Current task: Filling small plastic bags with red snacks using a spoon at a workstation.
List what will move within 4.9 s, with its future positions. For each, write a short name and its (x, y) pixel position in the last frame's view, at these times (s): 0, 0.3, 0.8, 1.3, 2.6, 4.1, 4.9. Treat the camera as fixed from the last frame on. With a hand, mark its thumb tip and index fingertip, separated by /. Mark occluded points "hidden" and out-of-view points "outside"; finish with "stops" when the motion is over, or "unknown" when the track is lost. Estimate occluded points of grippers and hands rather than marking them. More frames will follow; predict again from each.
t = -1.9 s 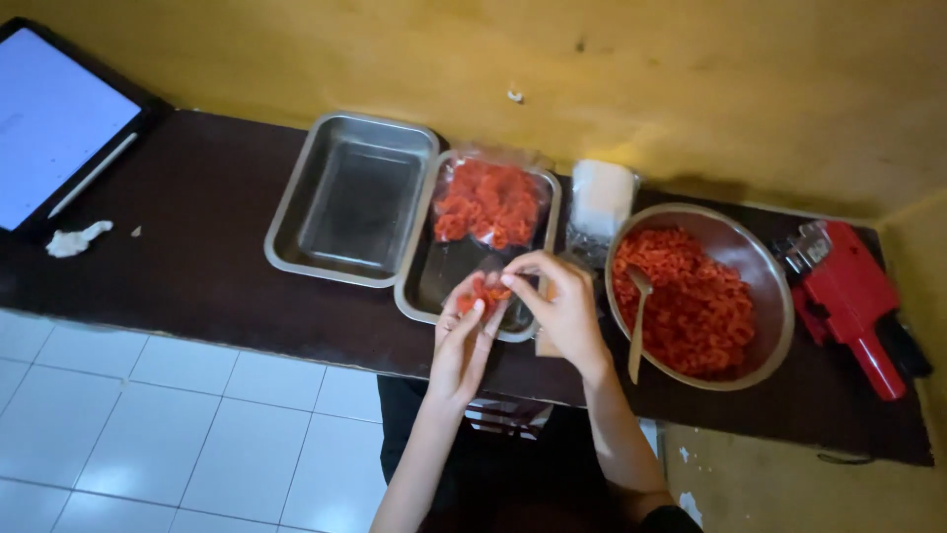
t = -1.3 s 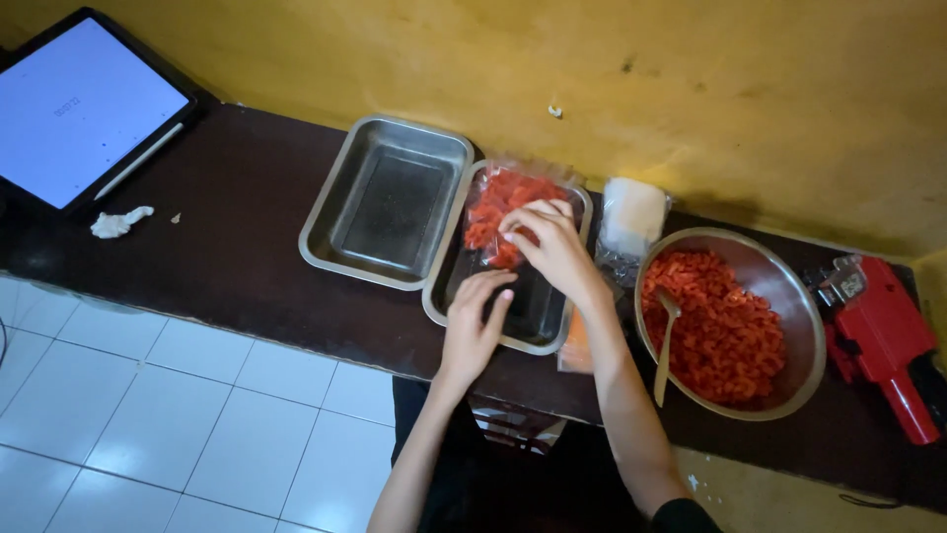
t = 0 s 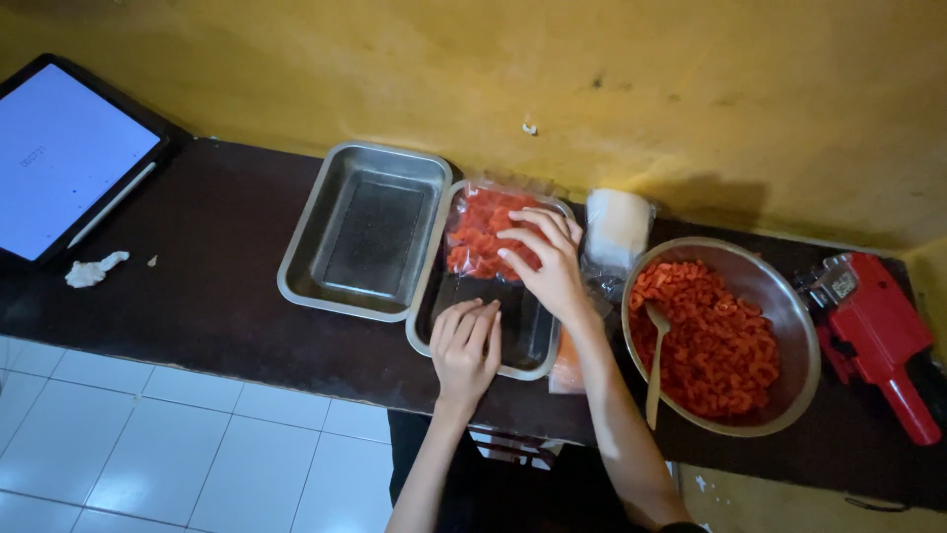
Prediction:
small clear plastic bag: hidden hidden hidden hidden (564, 393) (518, 360) (608, 387)
metal spoon: (657, 360) (657, 360) (657, 360) (657, 360) (657, 360) (708, 375) (661, 379)
left hand: (497, 310)/(500, 306) (493, 319)/(496, 314) (490, 328)/(493, 323) (493, 332)/(499, 328) (572, 402)/(558, 380) (553, 367)/(551, 374) (613, 393)/(620, 396)
right hand: (501, 250)/(498, 241) (506, 248)/(506, 238) (544, 280)/(542, 273) (568, 353)/(582, 325) (596, 394)/(584, 397) (775, 439)/(746, 414) (634, 394)/(631, 388)

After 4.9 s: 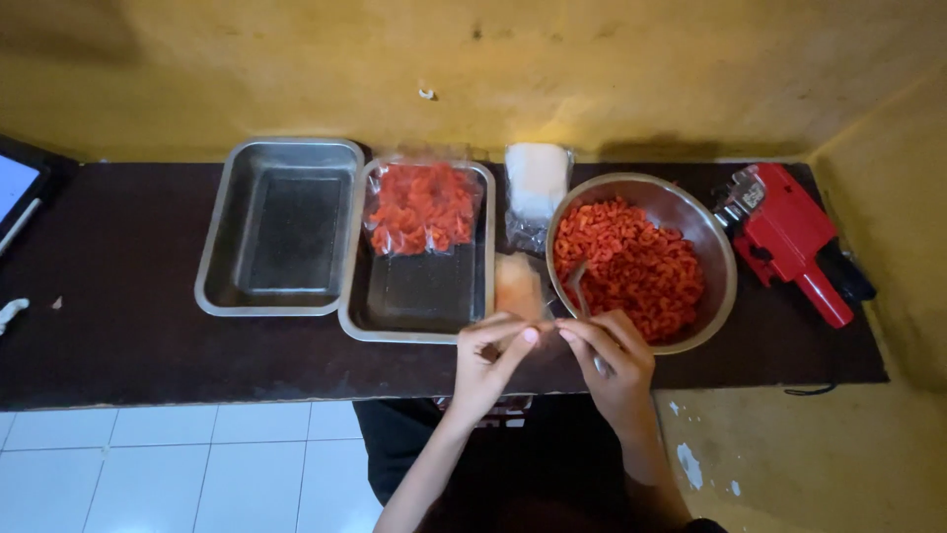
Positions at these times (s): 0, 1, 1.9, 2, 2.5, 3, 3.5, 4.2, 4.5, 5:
small clear plastic bag: (536, 326) (542, 311) (539, 319) (533, 325) (540, 321) (555, 329) (530, 294) (537, 305) (546, 307) (545, 309)
metal spoon: (584, 308) (620, 343) (614, 350) (608, 346) (591, 336) (608, 348) (637, 276) (717, 329) (714, 323) (711, 313)
left hand: (541, 330)/(548, 331) (533, 312)/(528, 310) (536, 327)/(529, 323) (539, 330)/(533, 329) (552, 340)/(535, 304) (555, 333)/(555, 325) (525, 301)/(522, 293) (537, 311)/(532, 299) stops
right hand: (561, 327)/(557, 322) (745, 457)/(667, 388) (711, 436)/(640, 375) (708, 408)/(634, 369) (690, 331)/(615, 340) (712, 351)/(634, 355) (677, 274)/(632, 275) (793, 339)/(724, 342) (713, 280)/(661, 318) (774, 305)/(723, 313)

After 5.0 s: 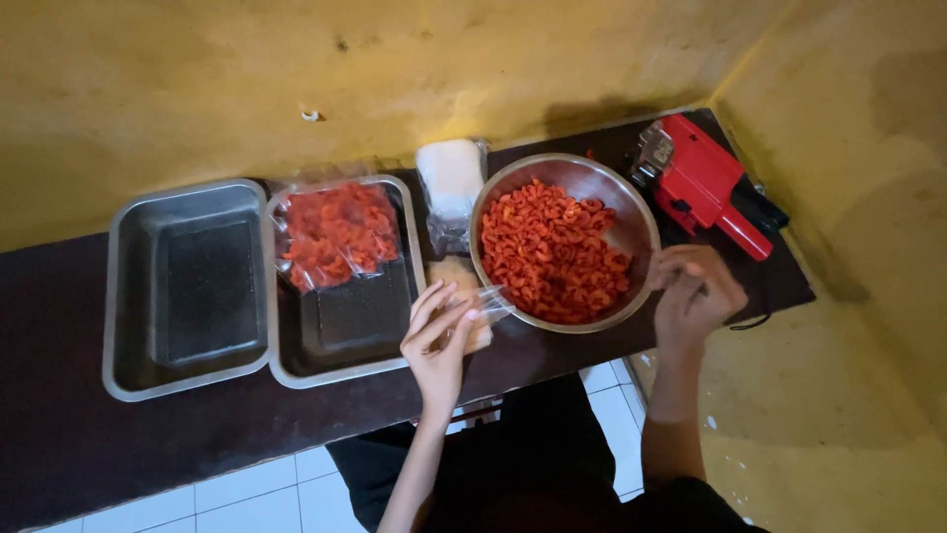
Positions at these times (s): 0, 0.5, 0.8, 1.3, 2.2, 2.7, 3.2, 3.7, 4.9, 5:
metal spoon: (639, 274) (610, 290) (590, 260) (603, 266) (592, 264) (587, 255) (581, 260) (581, 263) (585, 293) (578, 294)
right hand: (690, 257)/(651, 272) (669, 231)/(630, 279) (672, 221)/(620, 263) (676, 244)/(621, 282) (650, 246)/(603, 279) (665, 227)/(618, 269) (665, 228)/(618, 270) (672, 226)/(628, 268) (688, 255)/(631, 304) (676, 257)/(620, 307)

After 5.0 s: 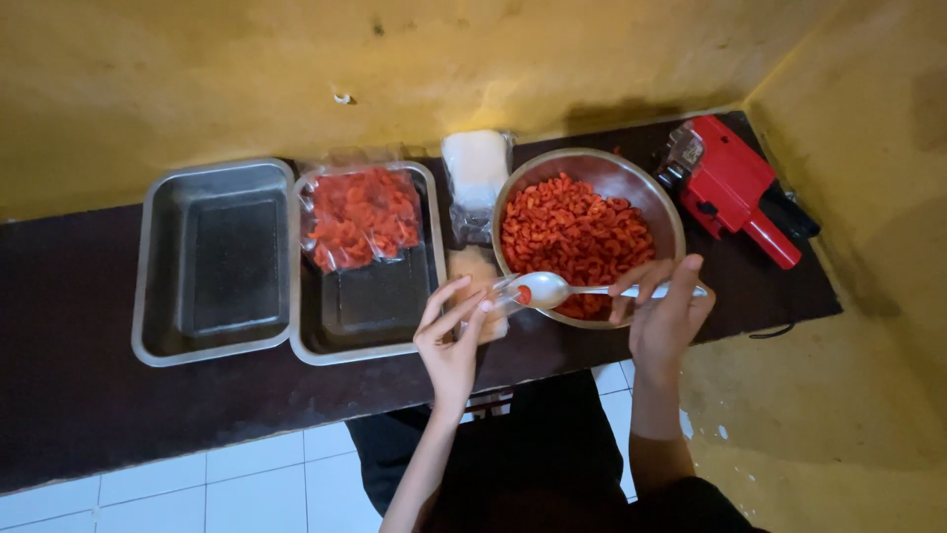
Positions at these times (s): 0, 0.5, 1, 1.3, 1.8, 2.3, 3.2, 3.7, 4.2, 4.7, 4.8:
small clear plastic bag: (494, 299) (479, 304) (480, 314) (474, 310) (482, 301) (487, 300) (496, 308) (494, 311) (484, 307) (484, 300) (484, 298)
metal spoon: (599, 290) (532, 311) (528, 315) (613, 277) (607, 288) (601, 286) (605, 281) (583, 289) (616, 282) (598, 280) (598, 276)
left hand: (490, 304)/(484, 292) (451, 307)/(398, 272) (434, 305)/(454, 293) (428, 306)/(450, 289) (439, 303)/(458, 295) (443, 305)/(464, 295) (451, 309)/(472, 303) (457, 314)/(474, 304) (442, 310)/(458, 297) (452, 309)/(454, 283) (453, 309)/(453, 283)
right hand: (703, 258)/(641, 305) (599, 314)/(559, 330) (639, 358)/(567, 339) (718, 276)/(644, 304) (711, 266)/(643, 304) (703, 253)/(640, 295) (728, 258)/(648, 298) (689, 256)/(622, 301) (743, 275)/(662, 301) (682, 261)/(629, 301) (690, 253)/(631, 293)

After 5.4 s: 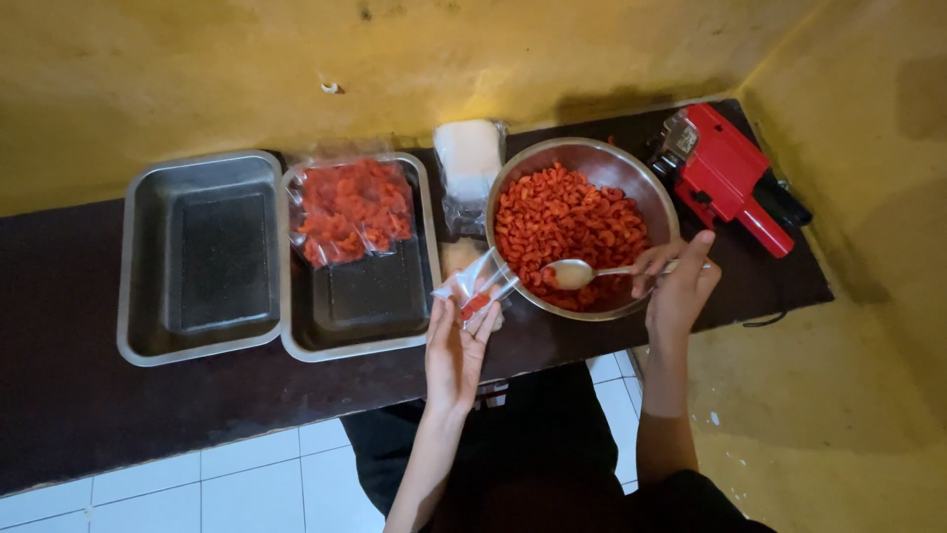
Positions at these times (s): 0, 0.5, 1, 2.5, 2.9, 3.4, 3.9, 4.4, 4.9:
small clear plastic bag: (479, 287) (489, 291) (501, 303) (480, 291) (475, 291) (492, 297) (511, 307) stops
metal spoon: (613, 271) (617, 269) (587, 280) (592, 278) (614, 279) (630, 271) (572, 285) (568, 287) (563, 291)
left hand: (450, 297)/(447, 272) (459, 301)/(463, 279) (478, 313)/(480, 289) (451, 303)/(455, 286) (449, 305)/(453, 284) (463, 309)/(465, 283) (483, 318)/(496, 298) (487, 322)/(502, 304) (490, 324)/(502, 302)
right hand: (713, 234)/(651, 276) (736, 242)/(660, 280) (685, 271)/(619, 295) (678, 246)/(622, 286) (716, 241)/(651, 279) (758, 251)/(681, 278) (656, 245)/(598, 293) (648, 270)/(595, 304) (646, 281)/(591, 311)

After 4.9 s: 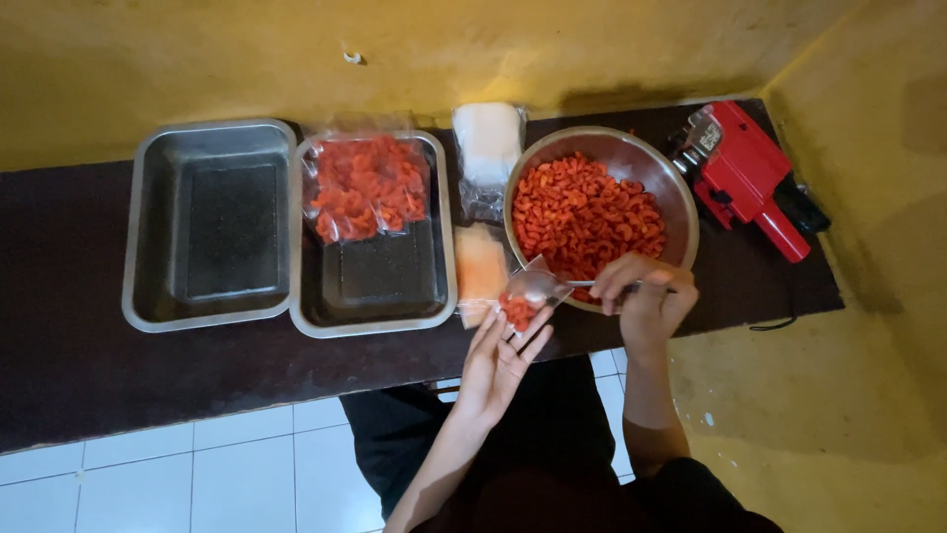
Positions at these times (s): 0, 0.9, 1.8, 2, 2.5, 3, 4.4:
small clear plastic bag: (528, 296) (487, 278) (503, 278) (502, 276) (516, 283) (519, 290) (501, 279)
metal spoon: (583, 283) (613, 279) (632, 286) (633, 287) (647, 264) (607, 266) (623, 280)
left hand: (502, 312)/(515, 290) (467, 297)/(473, 273) (480, 296)/(485, 271) (481, 295)/(484, 269) (491, 302)/(498, 275) (499, 313)/(503, 289) (483, 300)/(482, 271)
right hand: (672, 277)/(609, 305) (704, 263)/(641, 299) (740, 263)/(671, 297) (746, 262)/(677, 294) (787, 257)/(697, 280) (716, 270)/(646, 289) (721, 265)/(655, 299)

